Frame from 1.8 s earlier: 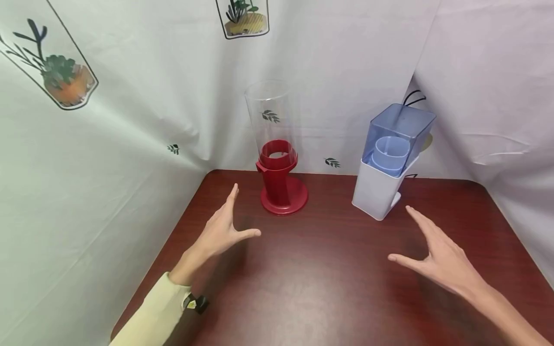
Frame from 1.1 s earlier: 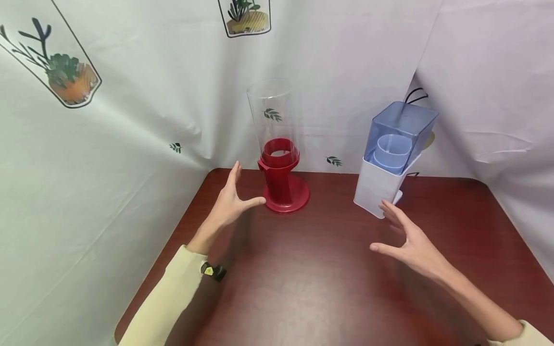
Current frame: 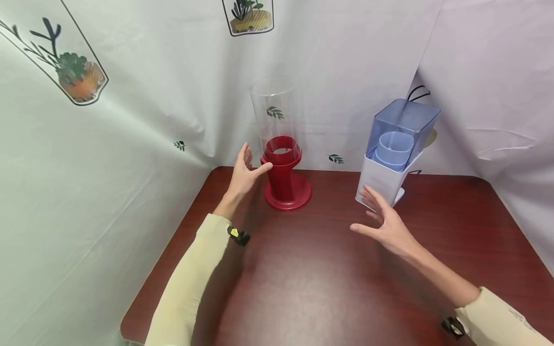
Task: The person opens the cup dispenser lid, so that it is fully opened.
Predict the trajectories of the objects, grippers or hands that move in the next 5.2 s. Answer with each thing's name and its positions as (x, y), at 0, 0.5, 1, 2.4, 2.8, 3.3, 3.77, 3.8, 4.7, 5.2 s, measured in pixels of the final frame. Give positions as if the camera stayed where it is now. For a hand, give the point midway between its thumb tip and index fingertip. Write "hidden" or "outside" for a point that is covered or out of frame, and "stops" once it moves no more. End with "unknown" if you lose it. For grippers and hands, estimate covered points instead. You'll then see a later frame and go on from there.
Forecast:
red cup dispenser base: (284, 174) (284, 174) (285, 174) (291, 180) (297, 186) (303, 193) (308, 198) (308, 198) (316, 208) (319, 210)
clear cylindrical dispenser lid: (277, 119) (277, 119) (277, 119) (283, 124) (291, 130) (300, 134) (307, 138) (308, 138) (318, 146) (322, 148)
left hand: (253, 152) (262, 151) (272, 153) (281, 163) (288, 168) (295, 174) (301, 180) (301, 180) (309, 191) (311, 193)
right hand: (357, 206) (355, 197) (357, 181) (342, 173) (333, 169) (319, 164) (316, 163) (315, 163) (320, 169) (322, 164)

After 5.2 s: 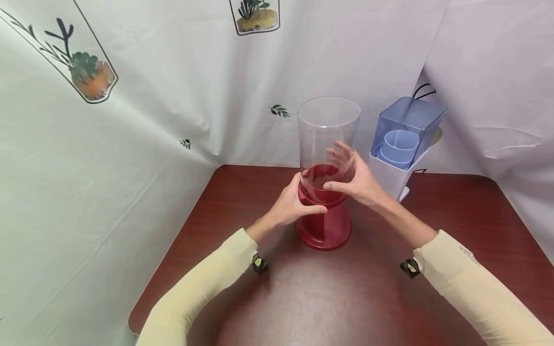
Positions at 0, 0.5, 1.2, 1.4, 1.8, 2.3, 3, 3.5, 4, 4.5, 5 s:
right hand: (327, 162) (328, 146) (328, 116) (326, 109) (323, 108) (325, 105) (323, 111) (327, 107) (322, 112) (329, 103) (324, 109)

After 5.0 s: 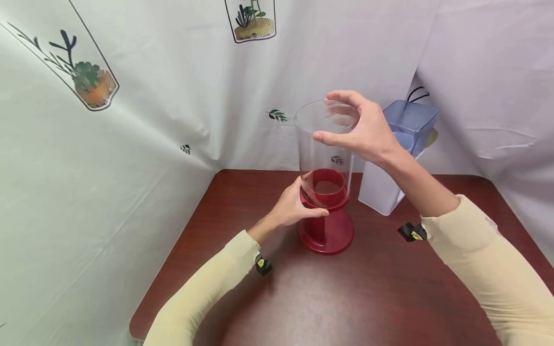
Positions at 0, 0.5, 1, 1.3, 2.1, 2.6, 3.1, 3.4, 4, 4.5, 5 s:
red cup dispenser base: (325, 211) (326, 212) (326, 211) (325, 211) (299, 205) (288, 201) (280, 196) (276, 192) (274, 188) (275, 184) (276, 179)
clear cylindrical dispenser lid: (325, 152) (333, 146) (344, 133) (354, 128) (363, 147) (354, 165) (345, 178) (341, 180) (337, 178) (335, 174) (336, 170)
left hand: (319, 193) (319, 194) (318, 193) (316, 192) (289, 188) (277, 183) (267, 177) (264, 174) (262, 170) (262, 165) (264, 161)
right hand: (318, 113) (330, 98) (342, 85) (355, 79) (364, 101) (351, 128) (341, 146) (337, 149) (332, 150) stops

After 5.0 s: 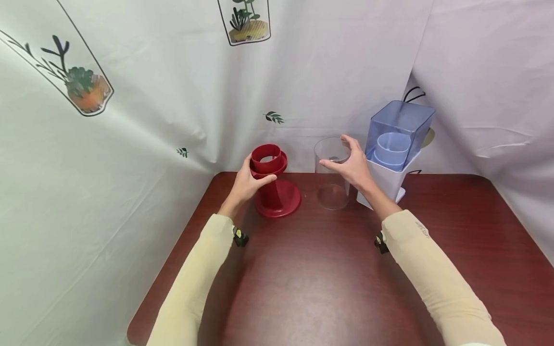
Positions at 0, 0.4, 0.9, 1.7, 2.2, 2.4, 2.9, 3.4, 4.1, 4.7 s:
red cup dispenser base: (273, 182) (274, 178) (275, 175) (275, 172) stops
left hand: (261, 163) (262, 159) (263, 156) (263, 153) (264, 153) (264, 152) (264, 152) (262, 152) (263, 142) (304, 148)
right hand: (330, 147) (330, 145) (330, 142) (330, 139) (331, 138) (331, 137) (334, 136) (335, 137) (337, 138) (372, 139)

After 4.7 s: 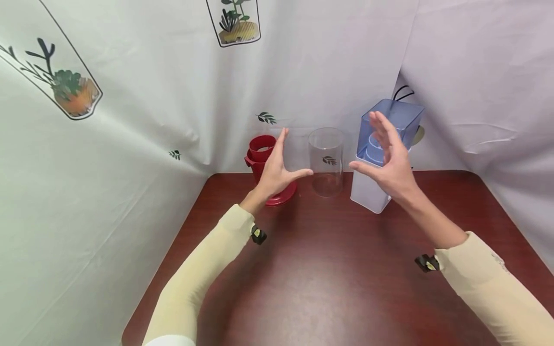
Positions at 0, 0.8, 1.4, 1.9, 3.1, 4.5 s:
translucent blue square dispenser lid: (392, 131) (392, 131) (392, 131) (392, 131) (389, 133) (383, 143)
left hand: (296, 148) (345, 157) (363, 165) (369, 164) (375, 166) (364, 177)
right hand: (362, 137) (431, 127) (426, 128) (414, 130) (400, 138) (392, 150)

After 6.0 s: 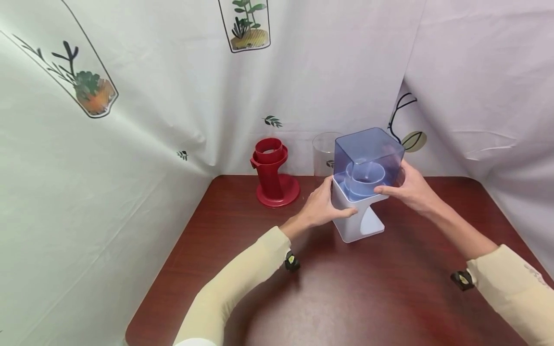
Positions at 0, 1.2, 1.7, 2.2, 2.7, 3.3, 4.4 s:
right hand: (376, 170) (371, 152) stops

